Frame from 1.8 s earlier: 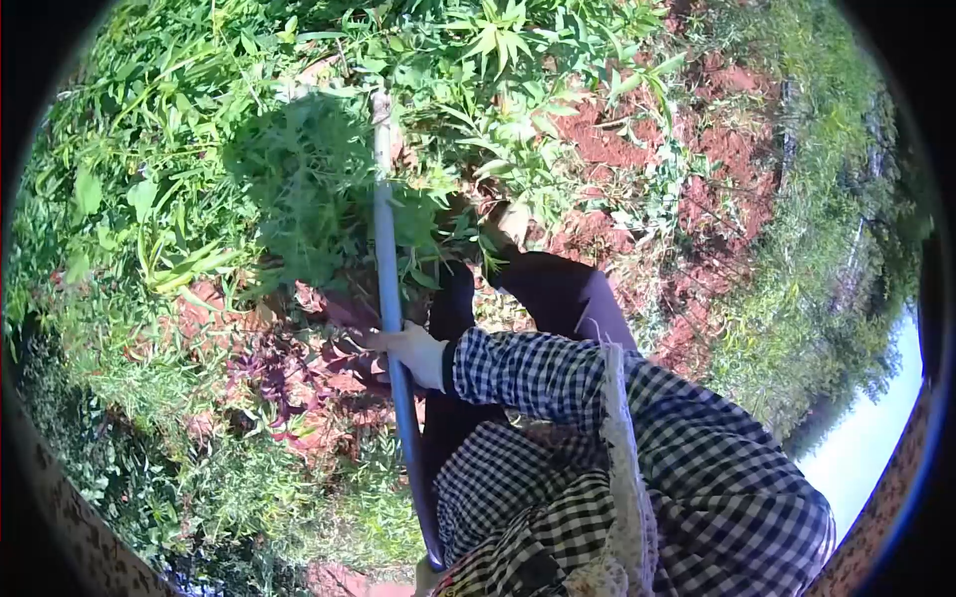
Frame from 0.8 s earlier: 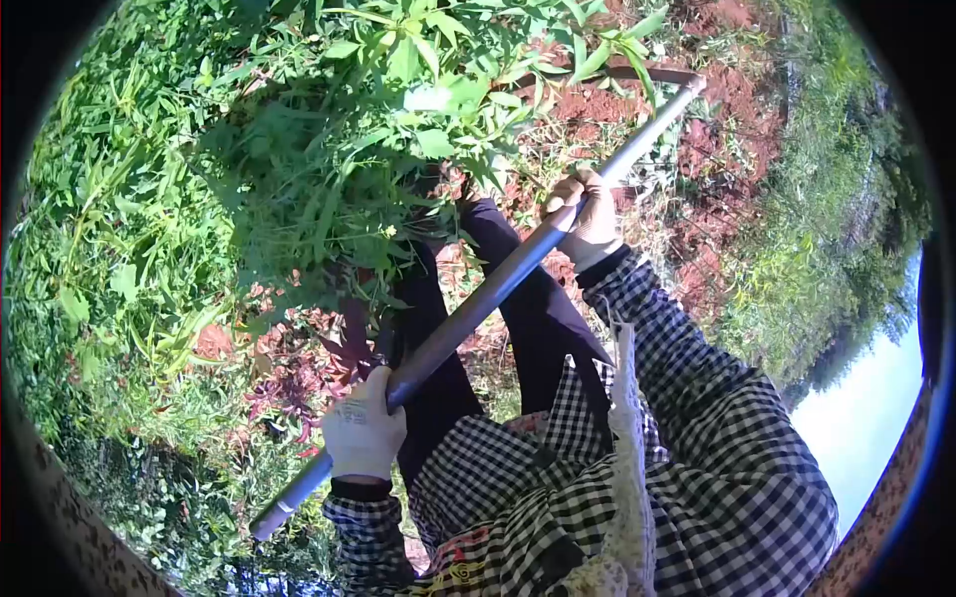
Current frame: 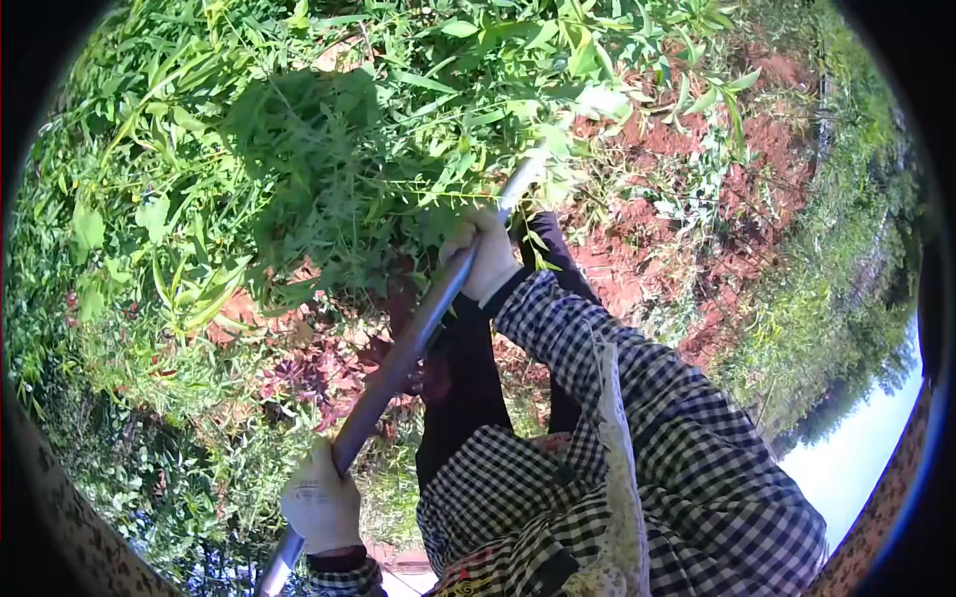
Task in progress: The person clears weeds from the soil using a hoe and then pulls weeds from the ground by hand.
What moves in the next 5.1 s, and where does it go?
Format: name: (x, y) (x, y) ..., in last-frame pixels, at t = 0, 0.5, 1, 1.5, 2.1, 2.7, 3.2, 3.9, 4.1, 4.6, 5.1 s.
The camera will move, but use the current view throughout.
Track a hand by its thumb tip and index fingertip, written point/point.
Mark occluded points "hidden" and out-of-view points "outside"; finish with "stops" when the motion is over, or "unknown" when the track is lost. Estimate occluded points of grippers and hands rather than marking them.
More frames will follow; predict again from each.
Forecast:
long-handled metal hoe: (441, 298) (406, 277) (505, 281) (575, 251) (516, 347) (571, 339) (645, 273) (605, 207) (609, 181) (486, 140) (615, 48)
left hand: (333, 465)/(325, 452) (422, 528)/(424, 519) (472, 484)/(457, 471) (580, 491)/(562, 487) (659, 470)/(651, 448) (710, 423)/(694, 401) (756, 344)/(716, 341) (810, 256)/(784, 255) (817, 251)/(791, 257) (675, 175)/(653, 183) (825, 231)/(816, 235)
right hand: (468, 204)/(476, 221) (366, 366)/(375, 366) (482, 235)/(495, 249) (545, 274)/(551, 283) (481, 332)/(491, 325) (519, 322)/(525, 306) (557, 248)/(575, 241) (551, 218)/(554, 203) (578, 210)/(588, 200) (348, 153)/(355, 150) (736, 222)/(729, 203)

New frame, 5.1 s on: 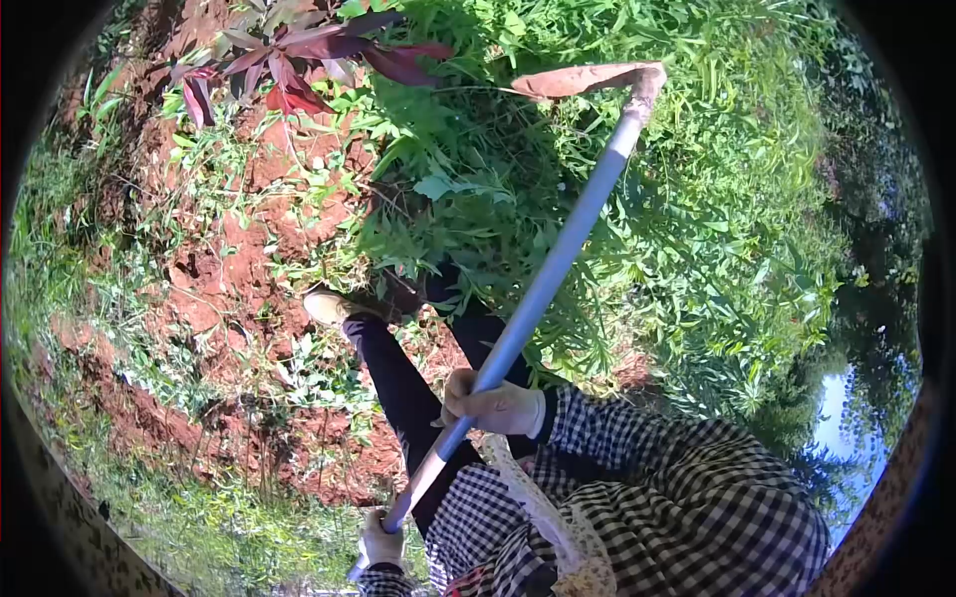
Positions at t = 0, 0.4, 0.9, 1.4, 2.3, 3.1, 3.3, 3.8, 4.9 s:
long-handled metal hoe: (535, 301) (487, 278) (483, 278) (486, 246) (509, 241) (490, 278) (450, 290) (464, 273) (418, 339)
left hand: (395, 522)/(384, 515) (403, 461)/(393, 450) (407, 464)/(394, 450) (423, 430)/(413, 421) (437, 439)/(426, 431) (407, 477)/(396, 462) (403, 493)/(390, 483) (393, 474)/(384, 462) (397, 571)/(386, 567)
right hand: (461, 410)/(470, 398) (487, 230)/(496, 242) (477, 239)/(492, 252) (479, 199)/(487, 207) (515, 170)/(517, 181) (487, 222)/(491, 232) (437, 241)/(443, 253) (462, 215)/(478, 229) (383, 362)/(389, 371)

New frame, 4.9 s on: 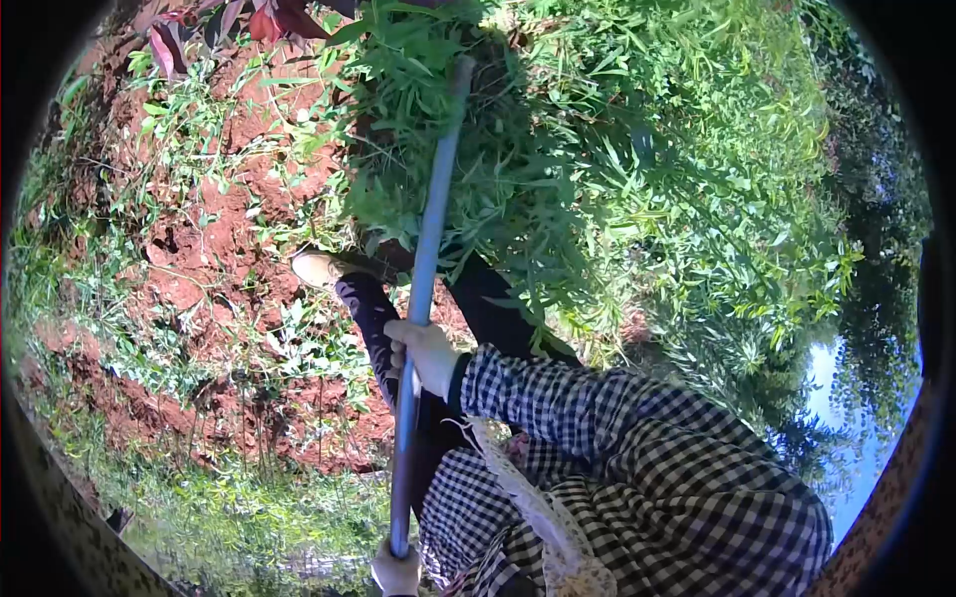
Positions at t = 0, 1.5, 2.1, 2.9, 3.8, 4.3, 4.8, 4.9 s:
long-handled metal hoe: (421, 298) (459, 274) (441, 280) (498, 265) (371, 32) stops
bunch of green weeds: hidden hidden hidden hidden (479, 165) (509, 148) (486, 162) (483, 166)
left hand: (410, 549)/(399, 545) (467, 540)/(442, 532) (468, 549)/(446, 538) (471, 501)/(456, 498) (488, 213)/(484, 177) (542, 217)/(551, 193) (533, 209)/(539, 191) (536, 218)/(533, 205)
right hand: (386, 328)/(393, 337) (426, 276)/(430, 289) (405, 279)/(414, 290) (480, 202)/(475, 227) (468, 129)/(487, 92) (514, 145)/(510, 134) (484, 122)/(489, 137) (467, 128)/(472, 138)

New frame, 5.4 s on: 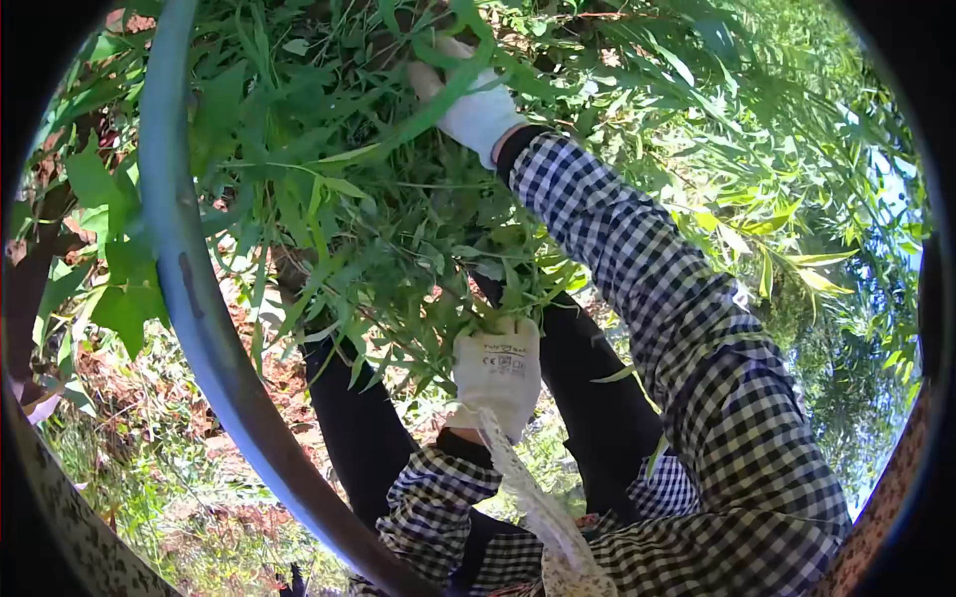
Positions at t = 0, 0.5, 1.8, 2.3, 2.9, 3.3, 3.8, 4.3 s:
bunch of green weeds: (441, 269) (436, 260) (442, 259) (440, 261) (438, 248) (428, 255) (446, 259) (411, 293)
left hand: (523, 343)/(516, 335) (531, 339)/(527, 331) (536, 340)/(532, 328) (538, 341)/(537, 325) (544, 338)/(544, 322) (543, 340)/(540, 321) (548, 345)/(543, 330) (531, 356)/(521, 348)
right hand: (413, 84)/(424, 71) (452, 98)/(445, 91) (410, 71)/(413, 68) (478, 34)/(500, 48) (380, 113)/(374, 52) (365, 107)/(375, 97) (467, 169)/(472, 160) (339, 136)/(328, 122)

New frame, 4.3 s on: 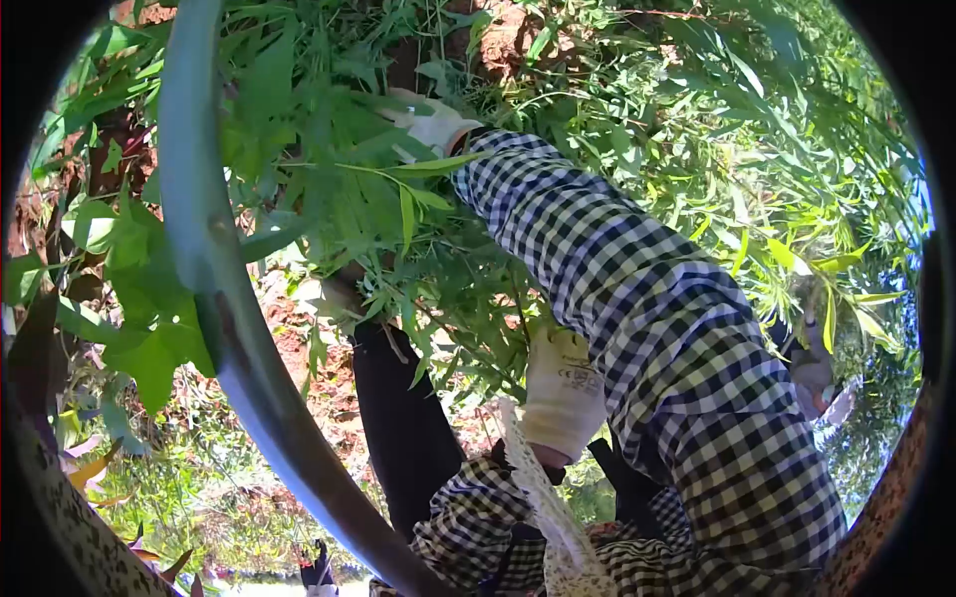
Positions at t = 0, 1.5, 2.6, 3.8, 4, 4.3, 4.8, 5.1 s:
bunch of green weeds: (471, 298) (481, 305) (471, 304) (488, 290) (493, 293) (489, 296) (471, 344) (481, 307)
left hand: (590, 368)/(579, 359) (597, 359)/(594, 348) (589, 369)/(580, 360) (603, 362)/(591, 356) (602, 364)/(596, 344) (599, 362)/(596, 348) (580, 378)/(575, 380) (574, 389)/(565, 389)
right hand: (391, 129)/(378, 115) (436, 196)/(434, 179) (412, 191)/(415, 184) (519, 103)/(555, 94) (515, 98)/(539, 103) (529, 114)/(527, 111) (363, 245)/(363, 231) (433, 160)/(459, 133)

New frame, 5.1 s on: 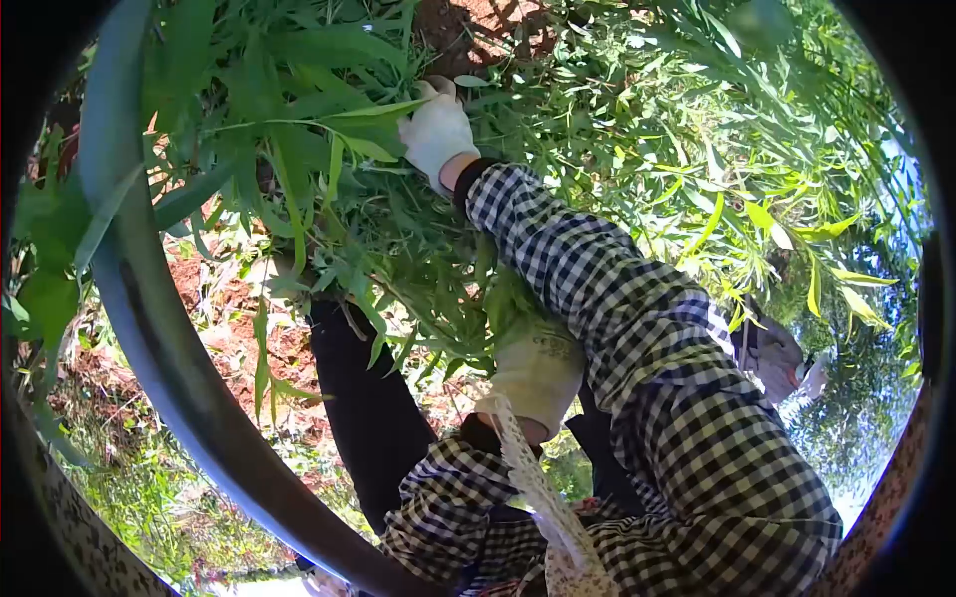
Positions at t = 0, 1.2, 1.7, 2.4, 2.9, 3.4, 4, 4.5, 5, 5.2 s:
bunch of green weeds: (441, 276) (428, 289) (454, 256) (459, 274) (462, 247) (451, 234) (464, 230) (461, 229) (454, 218) (448, 225)
left hand: (545, 360)/(536, 360) (564, 335)/(560, 321) (567, 317)/(565, 298) (546, 356)/(545, 341) (562, 339)/(560, 323) (566, 341)/(567, 319) (569, 330)/(567, 320) (571, 340)/(568, 325) (557, 334)/(558, 319) (556, 332)/(556, 317)
right hand: (386, 121)/(414, 93) (360, 163)/(369, 147) (494, 111)/(490, 110) (427, 192)/(424, 202) (453, 94)/(462, 70) (449, 98)/(454, 89) (485, 143)/(497, 139) (505, 125)/(508, 127) (423, 120)/(421, 89) (457, 66)/(474, 55)

